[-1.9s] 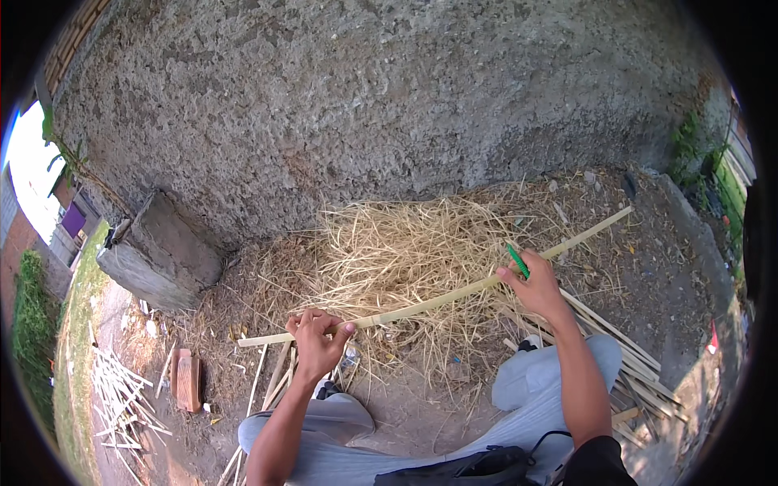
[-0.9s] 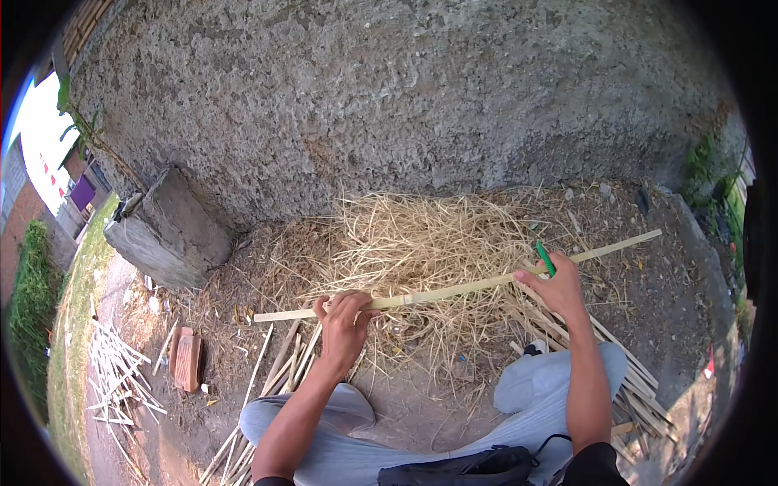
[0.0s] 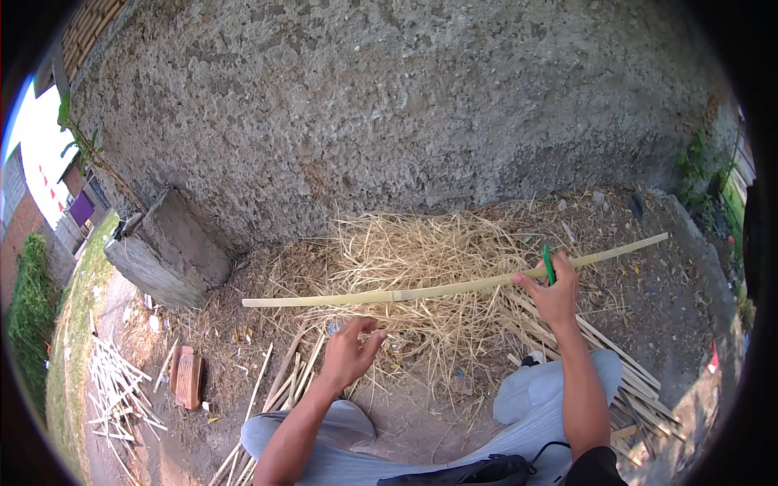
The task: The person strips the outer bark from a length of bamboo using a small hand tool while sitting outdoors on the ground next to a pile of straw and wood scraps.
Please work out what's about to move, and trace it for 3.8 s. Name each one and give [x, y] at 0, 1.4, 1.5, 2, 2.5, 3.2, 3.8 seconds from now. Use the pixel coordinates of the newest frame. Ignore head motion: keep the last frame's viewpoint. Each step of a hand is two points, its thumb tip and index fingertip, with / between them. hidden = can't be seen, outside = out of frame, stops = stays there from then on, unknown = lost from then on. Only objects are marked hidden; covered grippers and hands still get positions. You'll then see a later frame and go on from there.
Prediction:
long bamboo strip: [459, 288] [537, 281] [534, 281] [489, 275] [466, 285] [454, 286] [463, 294]
green utility knife: [550, 266] [542, 300] [538, 303] [544, 293] [553, 291] [537, 290] [521, 303]
left hand: [384, 334]/[373, 324] [393, 353]/[379, 321] [386, 345]/[372, 317] [335, 323]/[340, 316] [296, 321]/[299, 314] [290, 325]/[292, 320] [364, 352]/[347, 310]
right hand: [514, 279]/[543, 276] [552, 276]/[540, 272] [545, 277]/[534, 276] [537, 266]/[529, 264] [550, 262]/[545, 264] [525, 271]/[527, 272] [511, 280]/[507, 282]

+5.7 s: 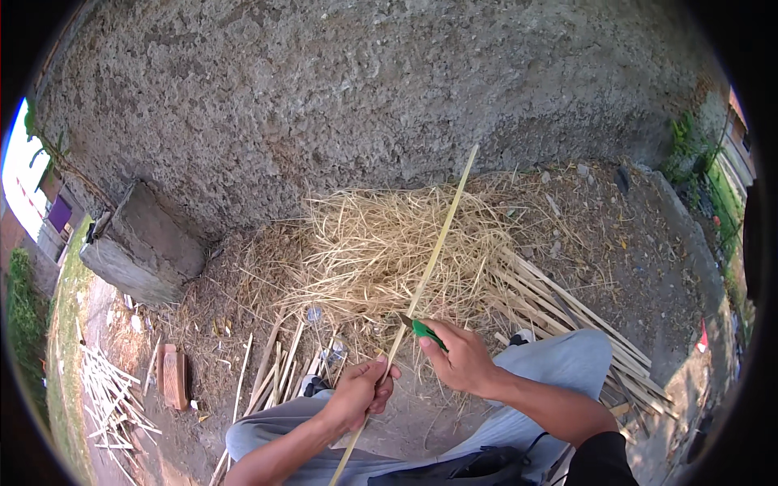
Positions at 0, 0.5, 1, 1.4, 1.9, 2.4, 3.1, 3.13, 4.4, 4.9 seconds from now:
long bamboo strip: [411, 311] [388, 335] [387, 326] [396, 339] [406, 327] [410, 325] [419, 331] [420, 331] [387, 324] [398, 329]
green utility knife: [425, 333] [397, 362] [394, 357] [415, 318] [515, 228] [481, 284] [455, 310] [459, 305] [635, 456] [641, 464]
left hand: [383, 359]/[396, 376] [373, 366]/[382, 383] [374, 363]/[386, 383] [381, 371]/[388, 393] [374, 383]/[375, 404] [381, 377]/[387, 397] [391, 381]/[392, 402] [391, 381]/[393, 403] [367, 365]/[372, 384] [380, 363]/[382, 385]
right hand: [424, 341]/[425, 317] [404, 373]/[398, 349] [402, 368]/[397, 348] [420, 325]/[418, 307] [514, 232]/[520, 223] [438, 300]/[445, 286] [439, 301]/[446, 301] [441, 300]/[447, 300] outside outside

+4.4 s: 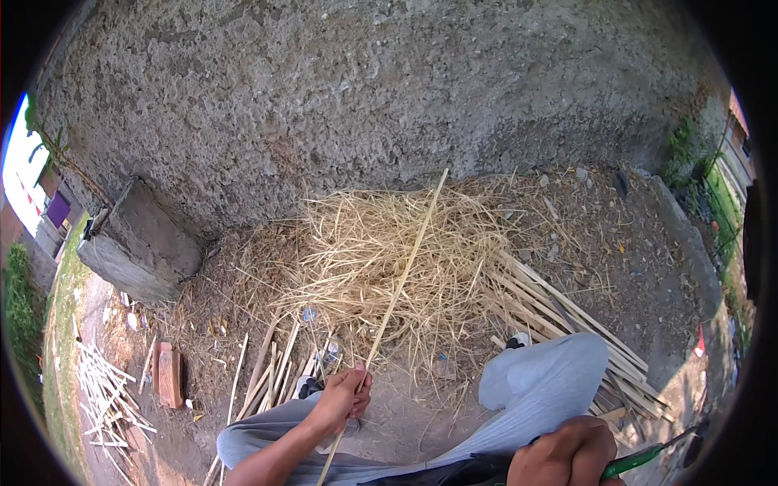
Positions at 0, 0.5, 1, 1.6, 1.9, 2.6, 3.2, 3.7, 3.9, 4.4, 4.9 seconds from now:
long bamboo strip: [383, 326] [394, 331] [425, 339] [420, 336] [395, 339] [393, 341] [385, 347] [393, 339] [393, 334] [395, 337] [398, 339]
green utility knife: [632, 462] [638, 470] [472, 300] [457, 306] [425, 312] [403, 345] [402, 337] [476, 290] [431, 328] [414, 350] [410, 355]
left hand: [362, 367]/[367, 385] [375, 365]/[377, 386] [396, 380]/[398, 401] [395, 369]/[406, 385] [379, 363]/[386, 386] [380, 371]/[380, 396] [374, 371]/[378, 390] [373, 379]/[373, 397] [372, 377]/[375, 393] [376, 378]/[379, 393] [376, 375]/[384, 398]
right hand: outside outside [454, 282]/[447, 291] [429, 307]/[429, 311] [424, 324]/[423, 313] [411, 355]/[407, 338] [406, 344]/[406, 325] [476, 288]/[476, 274] [433, 331]/[434, 324] [417, 359]/[415, 342] [412, 364]/[411, 346]

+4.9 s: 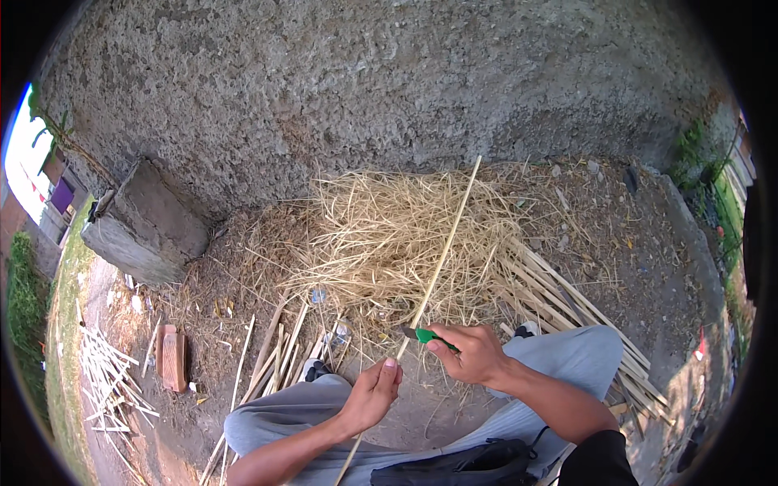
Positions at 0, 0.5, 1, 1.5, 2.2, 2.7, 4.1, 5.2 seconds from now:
long bamboo strip: [416, 321] [420, 315] [413, 315] [412, 320] [415, 326] [442, 346] [405, 327] [400, 333]
green utility knife: [428, 338] [431, 325] [428, 321] [428, 320] [446, 292] [510, 238] [483, 263] [426, 329]
left hand: [392, 358]/[399, 382] [401, 356]/[403, 386] [399, 358]/[401, 386] [400, 356]/[397, 387] [398, 368]/[396, 394] [411, 398]/[404, 416] [384, 360]/[379, 386] [383, 360]/[394, 376]
right hand: [430, 346]/[429, 328] [435, 336]/[439, 319] [431, 330]/[435, 314] [431, 330]/[435, 312] [449, 299]/[452, 285] [506, 240]/[509, 238] [483, 270]/[493, 274] [432, 334]/[437, 335]

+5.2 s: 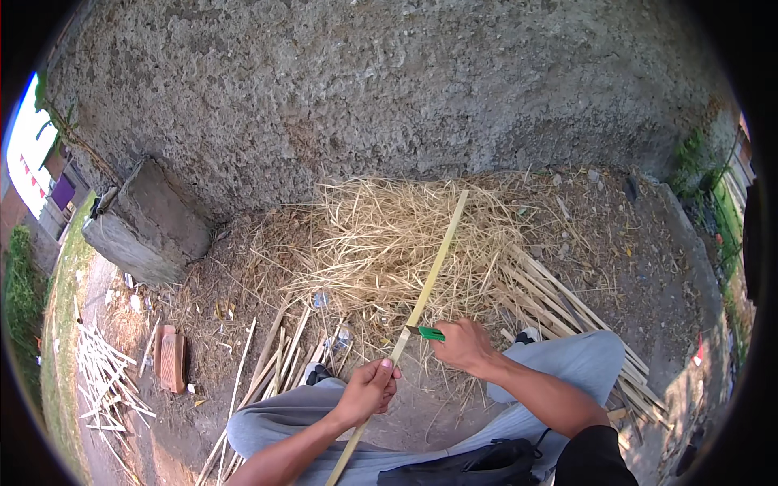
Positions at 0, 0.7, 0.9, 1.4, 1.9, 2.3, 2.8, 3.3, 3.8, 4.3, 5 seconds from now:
long bamboo strip: [405, 337] [414, 337] [416, 342] [424, 346] [391, 356] [372, 340] [410, 310] [399, 305] [399, 296] [420, 306] [414, 315]
green utility knife: [430, 333] [434, 323] [440, 309] [463, 281] [481, 278] [460, 274] [545, 242] [590, 224] [537, 239] [447, 299] [431, 321]
left hand: [389, 363]/[399, 378] [400, 369]/[404, 391] [400, 376]/[403, 400] [386, 410]/[390, 428] [334, 446]/[335, 460] [334, 411]/[335, 420] [374, 370]/[372, 379] [375, 375]/[359, 359] [371, 347]/[382, 359] [398, 340]/[411, 355] [395, 350]/[401, 372]
right hand: [436, 338]/[441, 339] [453, 321]/[454, 322] [462, 310]/[459, 310] [479, 289]/[478, 291] [492, 293]/[492, 291] [462, 292]/[473, 292] [519, 249]/[542, 265] [566, 225]/[581, 243] [519, 239]/[534, 256] [455, 309]/[455, 298] [440, 331]/[442, 325]

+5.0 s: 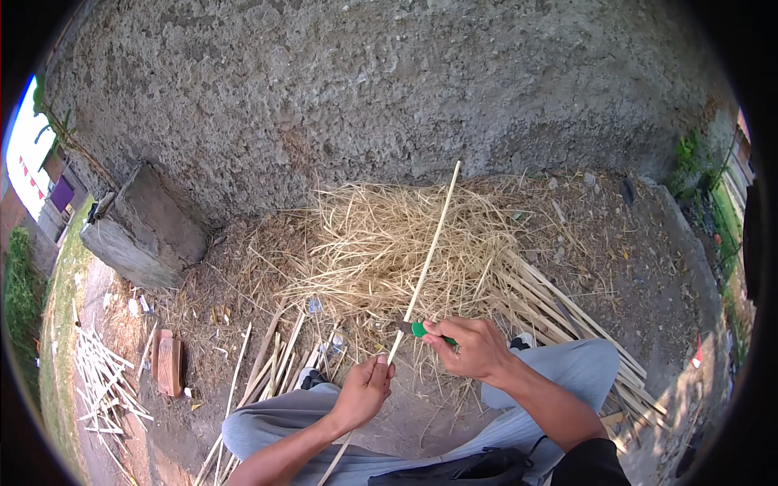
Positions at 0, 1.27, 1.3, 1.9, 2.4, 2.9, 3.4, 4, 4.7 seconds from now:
long bamboo strip: [405, 323] [403, 328] [404, 329] [407, 324] [407, 321] [416, 331] [414, 334] [428, 358] [392, 357]
green utility knife: [421, 329] [427, 307] [428, 308] [417, 343] [422, 336] [440, 306] [451, 287] [499, 252] [502, 272]
left hand: [386, 357]/[392, 379] [378, 374]/[383, 397] [378, 375]/[384, 397] [383, 365]/[389, 387] [382, 363]/[388, 385] [391, 380]/[395, 400] [386, 382]/[385, 400] [360, 443]/[360, 454] [322, 400]/[334, 424]
right hand: [430, 339]/[432, 333] [432, 314]/[434, 306] [433, 315]/[435, 309] [421, 352]/[426, 345] [430, 347]/[433, 339] [447, 315]/[450, 309] [455, 291]/[455, 283] [494, 255]/[496, 259] [484, 257]/[473, 265]

